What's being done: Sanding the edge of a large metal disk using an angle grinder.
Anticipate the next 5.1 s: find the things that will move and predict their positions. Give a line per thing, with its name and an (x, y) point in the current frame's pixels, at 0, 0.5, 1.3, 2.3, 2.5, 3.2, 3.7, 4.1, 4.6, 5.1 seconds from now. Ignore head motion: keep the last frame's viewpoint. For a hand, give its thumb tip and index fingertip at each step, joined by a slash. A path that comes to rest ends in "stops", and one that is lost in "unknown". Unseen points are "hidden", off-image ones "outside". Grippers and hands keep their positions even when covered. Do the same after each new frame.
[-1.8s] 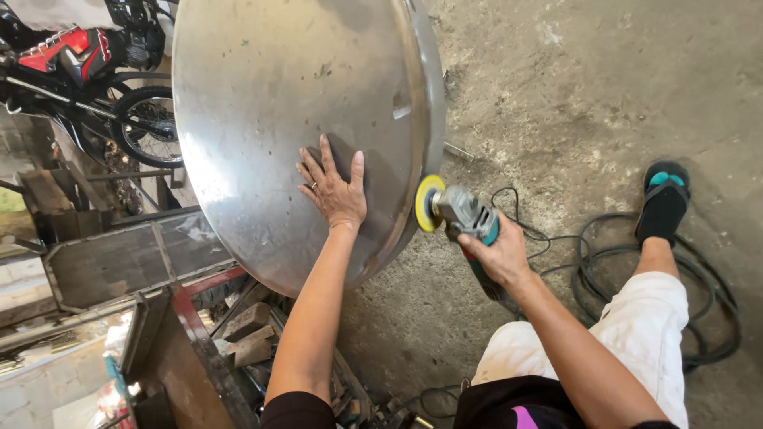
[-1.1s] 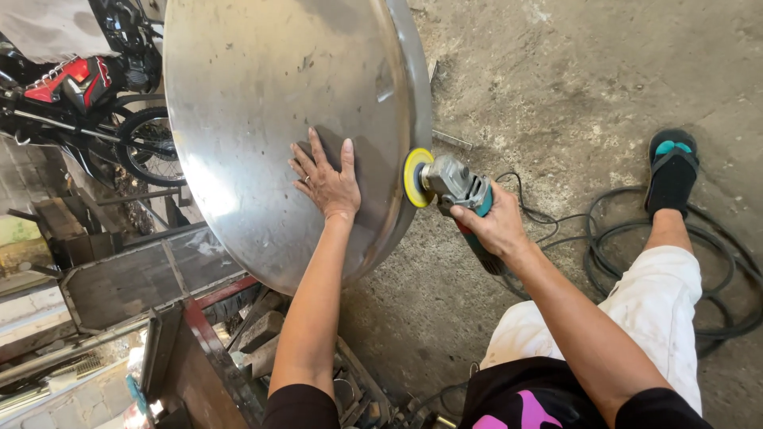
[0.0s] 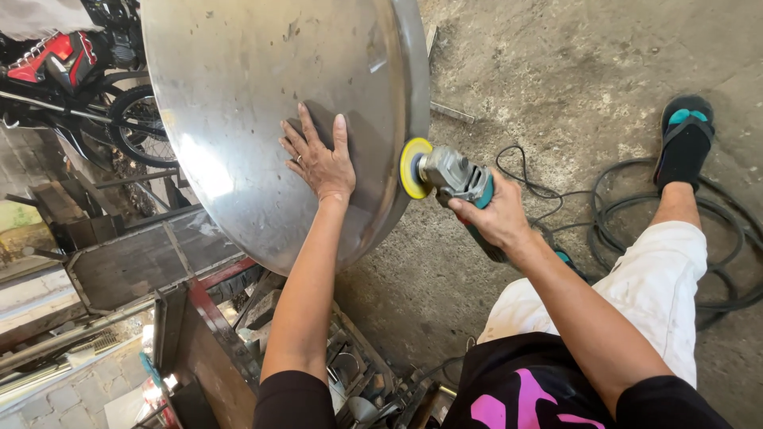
teal angle grinder with yellow sanding pad: (464, 181) (463, 191) (465, 190) (458, 212) (465, 183) (469, 184) (470, 170) (470, 180) (472, 172) (476, 148)
right hand: (451, 201)/(466, 186) (451, 213)/(465, 193) (452, 212)/(465, 190) (445, 236)/(464, 213) (454, 206)/(470, 185) (462, 207)/(474, 182) (461, 198)/(484, 173) (459, 207)/(481, 185) (460, 196)/(479, 175) (466, 172)/(484, 155)

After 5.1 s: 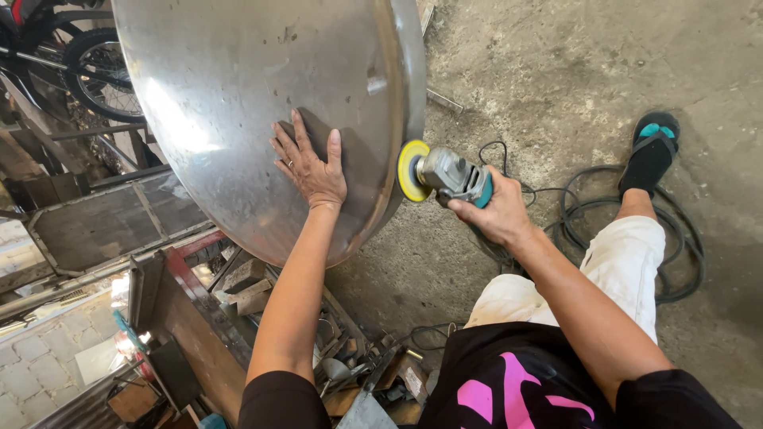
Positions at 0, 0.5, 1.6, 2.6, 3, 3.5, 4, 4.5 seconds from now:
teal angle grinder with yellow sanding pad: (461, 181) (452, 216) (473, 54) (474, 128) (478, 93) (474, 112) (477, 114) (479, 85)
left hand: (337, 133)/(292, 113) (334, 133)/(291, 114) (327, 84)/(275, 94) stops
right hand: (450, 204)/(467, 186) (444, 242)/(467, 218) (463, 74)/(480, 63) (467, 152)/(475, 125) (468, 116)/(482, 97) (465, 140)/(478, 114) (471, 141)/(489, 111) (471, 109)/(483, 90)

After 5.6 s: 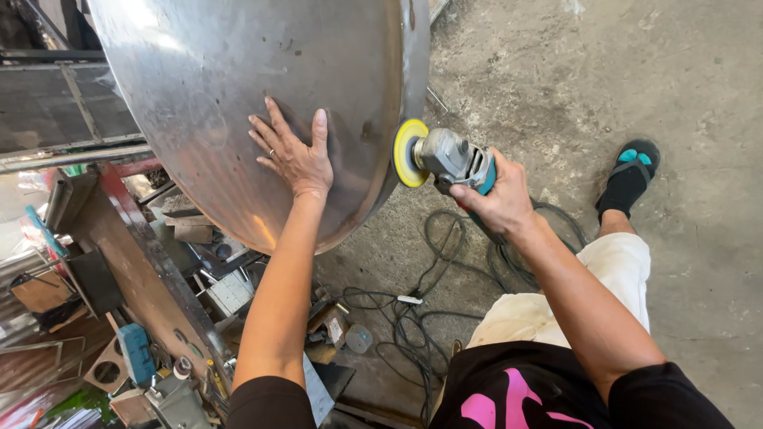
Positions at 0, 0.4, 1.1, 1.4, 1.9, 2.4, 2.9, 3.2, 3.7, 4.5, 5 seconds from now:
teal angle grinder with yellow sanding pad: (465, 166) (466, 165) (476, 130) (475, 125) (467, 158) (479, 131) (447, 206) (463, 171) (444, 214) (480, 54) (483, 137)
left hand: (323, 115)/(265, 102) (324, 115)/(265, 102) (324, 114)/(266, 101) (325, 115)/(267, 101) (323, 115)/(265, 101) (324, 115)/(268, 100) (322, 114)/(265, 102) (323, 114)/(267, 101) (322, 113)/(266, 100) (325, 114)/(266, 100) (317, 100)/(262, 97)
right hand: (451, 190)/(468, 170) (451, 188)/(470, 169) (461, 148)/(470, 129) (460, 145)/(469, 123) (454, 183)/(471, 164) (461, 151)/(481, 129) (435, 232)/(461, 207) (447, 193)/(463, 166) (433, 240)/(457, 211) (466, 63)/(477, 53) (470, 149)/(480, 130)

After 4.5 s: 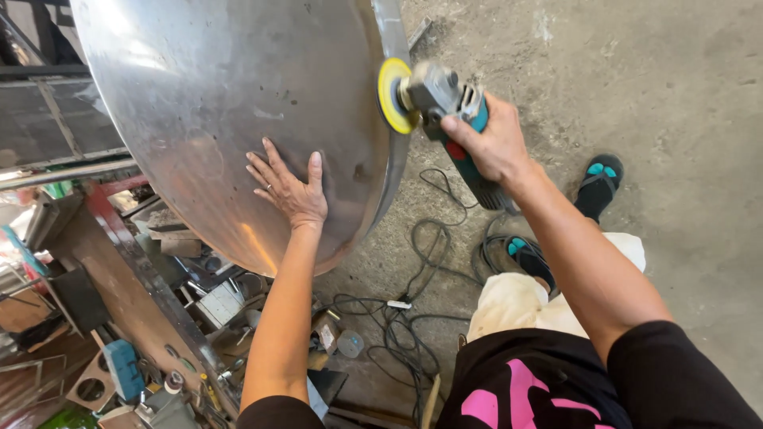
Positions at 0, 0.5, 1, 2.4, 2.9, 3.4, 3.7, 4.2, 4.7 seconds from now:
teal angle grinder with yellow sanding pad: (455, 112) (461, 182) (459, 113) (462, 148) (462, 48) (458, 50) (464, 130) (465, 96) (464, 74)
left hand: (318, 154)/(262, 141) (310, 142)/(258, 138) (307, 75)/(249, 85) stops
right hand: (444, 123)/(454, 108) (450, 194)/(458, 174) (449, 128)/(460, 116) (456, 162)/(464, 152) (455, 49)/(462, 62) (449, 53)/(455, 66) (460, 142)/(465, 134) (454, 112)/(469, 102) (455, 84)/(464, 84)

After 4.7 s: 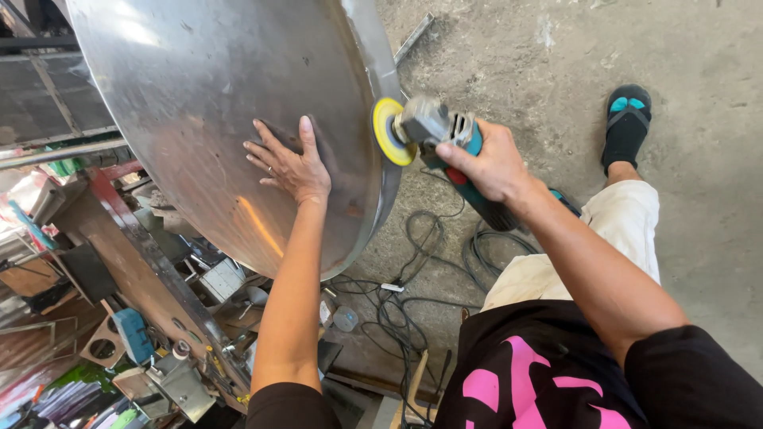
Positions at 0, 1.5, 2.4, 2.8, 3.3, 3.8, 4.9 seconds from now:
teal angle grinder with yellow sanding pad: (449, 139) (445, 199) (448, 186) (445, 179) (445, 152) (461, 134) (450, 152)
right hand: (440, 152)/(450, 143) (435, 216)/(455, 199) (437, 202)/(451, 181) (434, 195)/(444, 174) (437, 163)/(444, 157) (448, 142)/(461, 133) (431, 156)/(447, 163)

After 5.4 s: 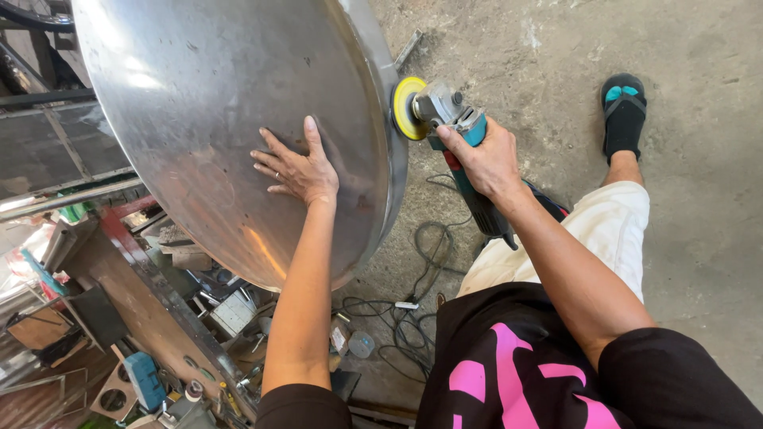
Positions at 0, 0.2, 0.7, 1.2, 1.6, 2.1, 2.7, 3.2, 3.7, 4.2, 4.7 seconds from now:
teal angle grinder with yellow sanding pad: (459, 125) (458, 122) (456, 122) (454, 137) (456, 144) (463, 165) (455, 166) (440, 80) (447, 207) (446, 195) (445, 209)
right hand: (442, 130)/(458, 131) (440, 125)/(455, 131) (439, 124)/(454, 133) (437, 141)/(452, 141) (439, 147)/(455, 146) (452, 171)/(463, 166) (445, 180)/(457, 169) (426, 84)/(436, 92) (438, 222)/(442, 202) (438, 208)/(444, 198) (435, 225)/(444, 202)

